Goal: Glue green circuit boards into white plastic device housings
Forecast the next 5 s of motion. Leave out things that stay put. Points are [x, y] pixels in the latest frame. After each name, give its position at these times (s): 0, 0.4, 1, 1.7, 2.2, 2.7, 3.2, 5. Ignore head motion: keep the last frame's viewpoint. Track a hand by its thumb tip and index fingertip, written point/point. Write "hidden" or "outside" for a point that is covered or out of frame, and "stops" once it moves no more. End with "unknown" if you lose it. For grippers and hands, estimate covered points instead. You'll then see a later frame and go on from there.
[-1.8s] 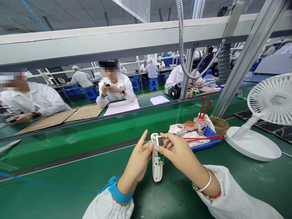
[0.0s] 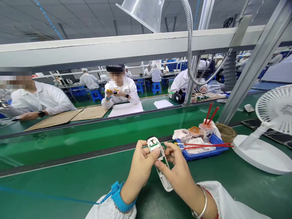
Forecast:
white plastic housing with wired green circuit board: [160, 163] [160, 164] [161, 153] [148, 140] [140, 126] [137, 128] stops
left hand: [159, 147]/[152, 145] [158, 148]/[150, 145] [162, 147]/[156, 144] [142, 131]/[144, 132] [137, 120]/[135, 119] [157, 142]/[154, 148] [156, 146]/[153, 151] [182, 114]/[180, 118]
right hand: [157, 159]/[162, 145] [155, 160]/[151, 154] [160, 156]/[156, 151] [158, 169]/[159, 154] [159, 177]/[152, 167] [165, 162]/[164, 156] [201, 144]/[198, 146] unknown

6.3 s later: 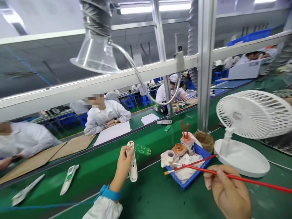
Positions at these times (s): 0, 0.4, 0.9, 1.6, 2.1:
red-handled glue brush: [230, 176] [182, 198] outside outside outside
white plastic housing with wired green circuit board: [132, 161] outside outside outside outside
left hand: [134, 148]/[131, 150] [107, 218]/[108, 190] outside/[111, 194] [110, 217]/[113, 187] outside/[120, 188]
right hand: [218, 169]/[213, 169] [179, 186]/[177, 187] outside outside outside

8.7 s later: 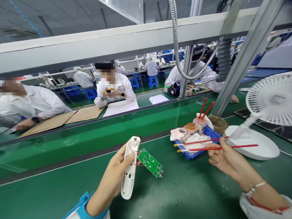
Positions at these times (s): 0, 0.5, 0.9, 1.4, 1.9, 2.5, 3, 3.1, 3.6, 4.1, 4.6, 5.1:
red-handled glue brush: [218, 148] [208, 142] [205, 142] stops
white plastic housing with wired green circuit board: [130, 167] [134, 177] [147, 179] [147, 178] [148, 166] [151, 169] [153, 167] [153, 168] [152, 179] [154, 179] [157, 179] [159, 177]
left hand: [136, 152]/[136, 140] [140, 161]/[137, 143] [151, 165]/[147, 146] [152, 168]/[146, 147] [140, 172]/[159, 157] [145, 175]/[159, 159] [152, 170]/[161, 166] [156, 172]/[162, 167] [158, 168]/[162, 173] [155, 171]/[161, 179] [151, 160]/[148, 147] [154, 160]/[149, 146]
right hand: [218, 139]/[209, 146] [204, 139]/[209, 149] [181, 158]/[176, 167] [167, 166]/[159, 179] [160, 185]/[157, 178] [156, 177]/[157, 175] [160, 166]/[163, 173] [160, 166]/[164, 172] [155, 170]/[160, 172] [155, 174]/[160, 176] [159, 167]/[162, 149] [157, 166]/[160, 151]

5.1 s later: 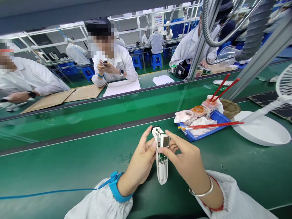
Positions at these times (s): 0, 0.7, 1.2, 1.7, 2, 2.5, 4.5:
red-handled glue brush: [212, 126] [212, 126] [212, 126] [212, 126] [212, 126] [212, 126] [219, 135]
white plastic housing with wired green circuit board: [223, 83] [223, 83] [223, 83] [223, 83] [223, 83] [223, 83] [179, 94]
left hand: [157, 140]/[151, 127] [162, 145]/[152, 133] [159, 142]/[151, 129] [159, 141]/[150, 130] [159, 142]/[150, 129] [159, 142]/[150, 129] [182, 93]/[181, 92]
right hand: [160, 146]/[164, 132] [155, 156]/[158, 137] [158, 156]/[166, 139] [156, 153]/[152, 150] [156, 153]/[153, 150] [155, 151]/[152, 148] [211, 137]/[212, 130]

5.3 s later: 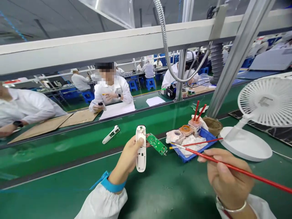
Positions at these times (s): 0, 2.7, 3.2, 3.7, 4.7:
red-handled glue brush: [230, 167] [240, 141] [218, 144] [214, 150] [218, 149]
white plastic housing with wired green circuit board: [141, 149] [123, 126] stops
white plastic housing with wired green circuit board: [203, 109] [181, 113] [160, 117] [141, 133] [138, 171]
left hand: [145, 136]/[147, 136] [183, 114]/[182, 114] [159, 112]/[157, 114] [138, 125]/[135, 124] [140, 159]/[132, 149]
right hand: [215, 160]/[217, 159] [197, 152]/[200, 149] [194, 148]/[195, 148] [192, 149]/[190, 151] [195, 149]/[196, 150]

